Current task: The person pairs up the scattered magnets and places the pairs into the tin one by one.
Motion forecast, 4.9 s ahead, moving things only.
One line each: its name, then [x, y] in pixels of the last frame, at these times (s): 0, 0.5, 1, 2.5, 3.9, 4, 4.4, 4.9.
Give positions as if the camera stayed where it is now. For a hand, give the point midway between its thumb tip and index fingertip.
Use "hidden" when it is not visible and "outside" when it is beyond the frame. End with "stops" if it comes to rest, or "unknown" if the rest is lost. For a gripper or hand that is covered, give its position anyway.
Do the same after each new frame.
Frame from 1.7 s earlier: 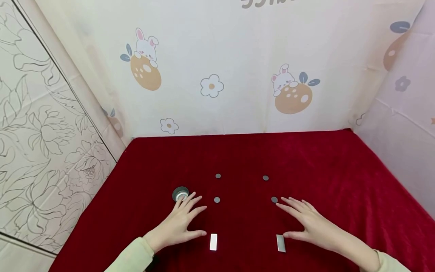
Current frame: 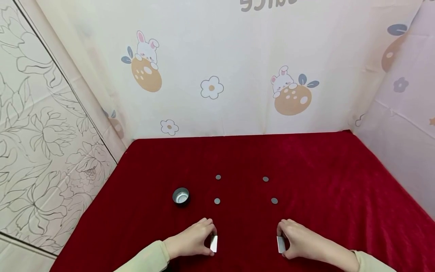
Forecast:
rectangular silver magnet: [214, 244] [216, 243] [223, 243] [241, 241] [239, 244] [239, 244] [237, 245] [227, 236]
rectangular silver magnet: [281, 244] [279, 243] [272, 243] [249, 241] [245, 241] [244, 241] [242, 241] [232, 231]
left hand: [221, 248] [223, 247] [230, 246] [246, 245] [223, 225] [220, 222] [205, 211] [194, 203]
right hand: [290, 248] [289, 248] [282, 247] [259, 246] [252, 244] [251, 244] [246, 241] [236, 229]

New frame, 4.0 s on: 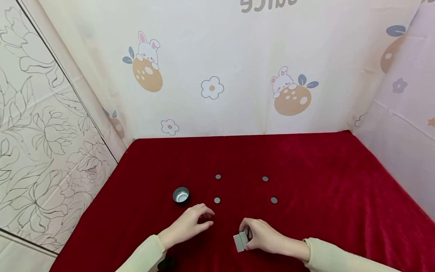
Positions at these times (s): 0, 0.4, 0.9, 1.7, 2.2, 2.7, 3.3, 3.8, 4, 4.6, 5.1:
rectangular silver magnet: [239, 243] [236, 244] [227, 235] [206, 211] [195, 199] [187, 195] [184, 195] [182, 196] hidden hidden hidden
rectangular silver magnet: [244, 240] [242, 240] [232, 230] [212, 208] [201, 196] [193, 193] [189, 194] stops
left hand: [220, 221] [205, 210] [195, 202] [188, 195] [188, 194] [188, 195] [188, 196] [189, 196] [188, 196] [188, 196] [191, 192]
right hand: [251, 243] [246, 240] [235, 228] [216, 204] [206, 193] [198, 189] [195, 190] [190, 190] [191, 192] [192, 193] [200, 194]

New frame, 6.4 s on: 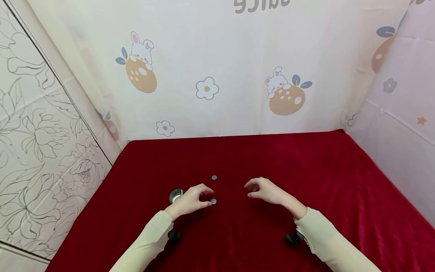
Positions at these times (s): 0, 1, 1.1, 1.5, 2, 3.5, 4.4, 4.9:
round gray magnet: [213, 201] [213, 201] [214, 201] [215, 201] [221, 202] [233, 203] stops
round gray magnet: hidden [269, 199] [269, 199] [267, 199] [257, 200] [241, 201] stops
left hand: [219, 199] [222, 203] [222, 203] [223, 204] [229, 205] [241, 205] [242, 205] [230, 200]
right hand: [254, 193] [274, 203] [275, 203] [272, 202] [263, 202] [247, 204] [245, 204] [243, 204]

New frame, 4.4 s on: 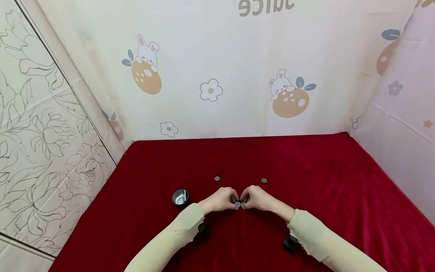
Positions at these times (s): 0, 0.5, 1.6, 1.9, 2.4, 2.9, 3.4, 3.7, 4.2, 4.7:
round gray magnet: [237, 204] [238, 205] [237, 205] [236, 204] [221, 201] [204, 197] [193, 196] [188, 195] [182, 193] hidden
left hand: [245, 206] [233, 201] [204, 198] [196, 196] [186, 197] stops
right hand: [248, 206] [246, 205] [245, 207] [243, 206] [227, 203] [211, 200] [198, 199] [194, 198] [188, 196] [185, 196]

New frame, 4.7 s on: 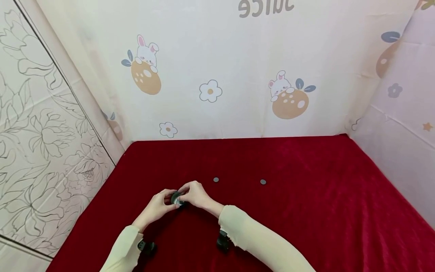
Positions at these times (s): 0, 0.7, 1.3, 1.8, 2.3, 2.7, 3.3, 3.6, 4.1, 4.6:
round gray magnet: [216, 180] [216, 180] [216, 180] [216, 180] [216, 180] [216, 180] [216, 179] [216, 179] [220, 181] [228, 183]
round gray magnet: [263, 181] [263, 181] [263, 181] [263, 181] [263, 181] [263, 181] [263, 181] [262, 181] [258, 182] [252, 184]
left hand: [184, 199] [189, 191] [207, 184] [215, 182] [221, 180] [222, 179] [223, 182] [223, 181] [228, 183] [236, 186]
right hand: [184, 197] [203, 193] [225, 187] [245, 181] [263, 177] [268, 179] [270, 183] [270, 184] [266, 184] [259, 186]

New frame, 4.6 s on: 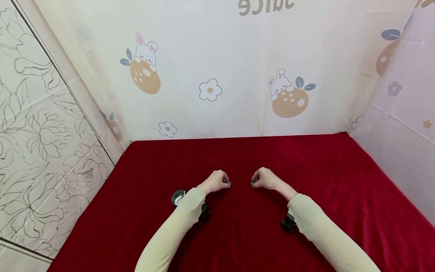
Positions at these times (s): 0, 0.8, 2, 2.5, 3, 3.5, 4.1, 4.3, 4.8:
round gray magnet: [228, 183] [236, 186] [236, 187] [237, 187] [236, 188] [236, 189] [222, 188] [216, 191] [203, 192]
round gray magnet: [253, 183] [243, 186] [241, 187] hidden hidden hidden hidden hidden hidden
left hand: [237, 185] [244, 189] [236, 185] [221, 187] [205, 190] [192, 192] [184, 197] stops
right hand: [260, 185] [251, 187] [246, 188] [243, 188] [243, 189] [243, 190] [228, 190] [222, 191] [210, 193]

